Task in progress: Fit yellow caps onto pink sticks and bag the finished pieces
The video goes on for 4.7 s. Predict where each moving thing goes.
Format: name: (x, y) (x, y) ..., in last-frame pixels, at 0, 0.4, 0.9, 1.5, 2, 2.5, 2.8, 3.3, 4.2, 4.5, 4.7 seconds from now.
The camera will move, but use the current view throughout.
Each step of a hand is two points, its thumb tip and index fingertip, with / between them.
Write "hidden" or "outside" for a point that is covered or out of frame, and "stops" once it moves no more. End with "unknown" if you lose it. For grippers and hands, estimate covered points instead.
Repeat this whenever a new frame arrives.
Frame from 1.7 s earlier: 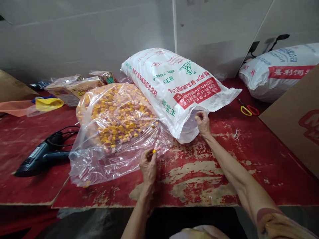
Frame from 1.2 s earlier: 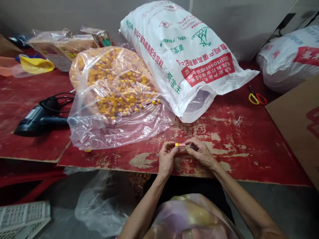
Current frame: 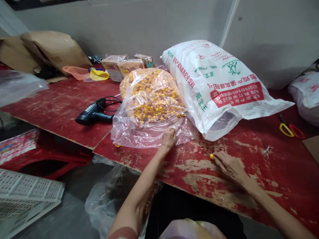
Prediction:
yellow-capped pink stick: hidden hidden (174, 126) (201, 157) (207, 170) (211, 162) (213, 158) (216, 150) stops
yellow-capped pink stick: hidden hidden hidden hidden hidden hidden hidden hidden (221, 154) (218, 166) (222, 157)
left hand: (174, 132)/(178, 132) (179, 117)/(181, 117) (176, 127)/(175, 123) (200, 158)/(195, 154) (209, 175)/(213, 171) (185, 148)/(189, 147) (184, 134)/(188, 133) (184, 113)/(184, 115) (208, 161)/(206, 161) (207, 168)/(207, 169) (201, 168)/(204, 168)
right hand: (215, 159)/(213, 158) (220, 143)/(217, 138) (217, 123)/(218, 121) (214, 163)/(209, 158) (209, 167)/(210, 169) (215, 167)/(212, 170) (214, 167)/(212, 169) (224, 146)/(223, 145) (214, 163)/(211, 159) (211, 169)/(206, 166) (215, 177)/(207, 169)

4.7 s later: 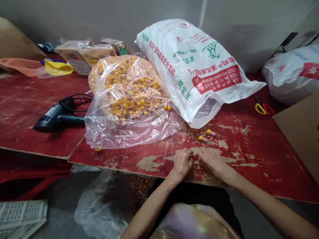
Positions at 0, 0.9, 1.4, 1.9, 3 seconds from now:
yellow-capped pink stick: (204, 145) (215, 122) (215, 119) stops
yellow-capped pink stick: hidden hidden (164, 110) (184, 139) (188, 149)
left hand: (189, 157)/(192, 156) (170, 111)/(170, 109) (165, 111)/(165, 111) (182, 140)/(179, 137) (186, 150)/(183, 149)
right hand: (203, 163)/(195, 156) (214, 129)/(212, 129) (198, 112)/(198, 113) (205, 130)/(205, 124) (197, 155)/(196, 150)

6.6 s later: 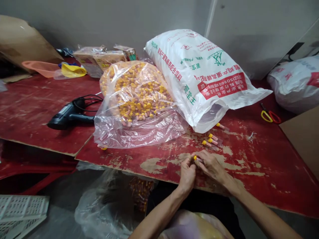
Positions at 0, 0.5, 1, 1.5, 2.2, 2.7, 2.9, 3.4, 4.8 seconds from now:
yellow-capped pink stick: (197, 159) (192, 150) (188, 144) (193, 140) stops
yellow-capped pink stick: hidden hidden hidden hidden (196, 151) (193, 148) (192, 147) stops
left hand: (197, 165)/(201, 154) (168, 128)/(173, 126) (157, 112)/(158, 111) (159, 114)/(160, 116) (192, 150)/(192, 150) (197, 164)/(202, 166) (175, 136)/(180, 136) (162, 115)/(164, 114) (195, 156)/(194, 152)
right hand: (198, 158)/(195, 159) (196, 161)/(194, 163) (191, 151)/(185, 147) (207, 118)/(205, 118) (198, 154)/(194, 150) (207, 165)/(208, 169) (207, 166)/(209, 169) (195, 141)/(194, 140) (199, 158)/(195, 155)

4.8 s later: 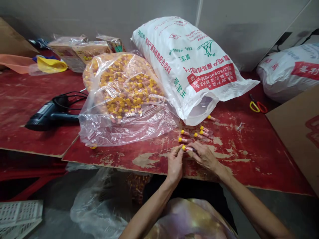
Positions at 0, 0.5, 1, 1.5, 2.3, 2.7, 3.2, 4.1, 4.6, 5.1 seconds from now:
yellow-capped pink stick: (187, 148) (191, 149) (194, 150) (192, 146) stops
yellow-capped pink stick: hidden hidden hidden hidden (165, 138) (182, 146) (195, 157) (207, 142) (202, 141) (202, 141)
left hand: (185, 149)/(184, 145) (187, 153)/(192, 150) (144, 124)/(146, 121) (142, 110)/(141, 111) (165, 140)/(163, 138) (181, 148)/(179, 144) (196, 162)/(199, 153) (145, 136)/(149, 135) (135, 114)/(136, 110) (140, 111)/(143, 114)
right hand: (189, 150)/(186, 148) (200, 156)/(202, 159) (196, 153)/(193, 150) (201, 129)/(198, 126) (202, 108)/(203, 103) (196, 145)/(197, 141) (197, 160)/(194, 158) (210, 147)/(209, 142) (212, 137)/(211, 134) (204, 105)/(202, 104)

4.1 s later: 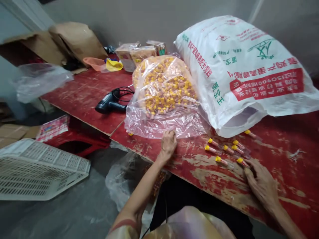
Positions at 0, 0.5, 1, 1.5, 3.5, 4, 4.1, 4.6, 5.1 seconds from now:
clear plastic bag of yellow-capped pink sticks: (163, 97) (163, 97) (163, 97) (163, 97) (163, 97) (163, 97) (163, 97) (160, 102) (154, 102)
left hand: (174, 136)/(178, 136) (168, 113)/(169, 110) (173, 111)/(174, 114) (191, 137)/(186, 136) (163, 117)/(165, 111) (158, 115)/(161, 111) (157, 115)/(160, 112) (146, 117)/(153, 111) (130, 98)/(133, 105)
right hand: (247, 170)/(245, 162) (252, 159)/(249, 154) (245, 118)/(242, 116) (243, 122)/(245, 120) unknown

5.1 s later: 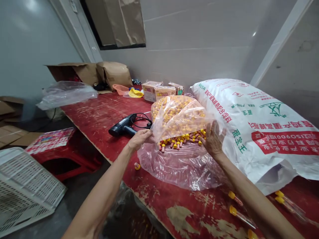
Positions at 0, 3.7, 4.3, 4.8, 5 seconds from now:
clear plastic bag of yellow-capped pink sticks: (178, 138) (188, 135) stops
yellow-capped pink stick: hidden (220, 210) (258, 236) outside hidden
left hand: (155, 130)/(153, 136) (223, 216)/(213, 206) (255, 238)/(243, 226) outside outside
right hand: (202, 135)/(207, 124) (255, 161)/(258, 160) outside/(273, 236) outside outside

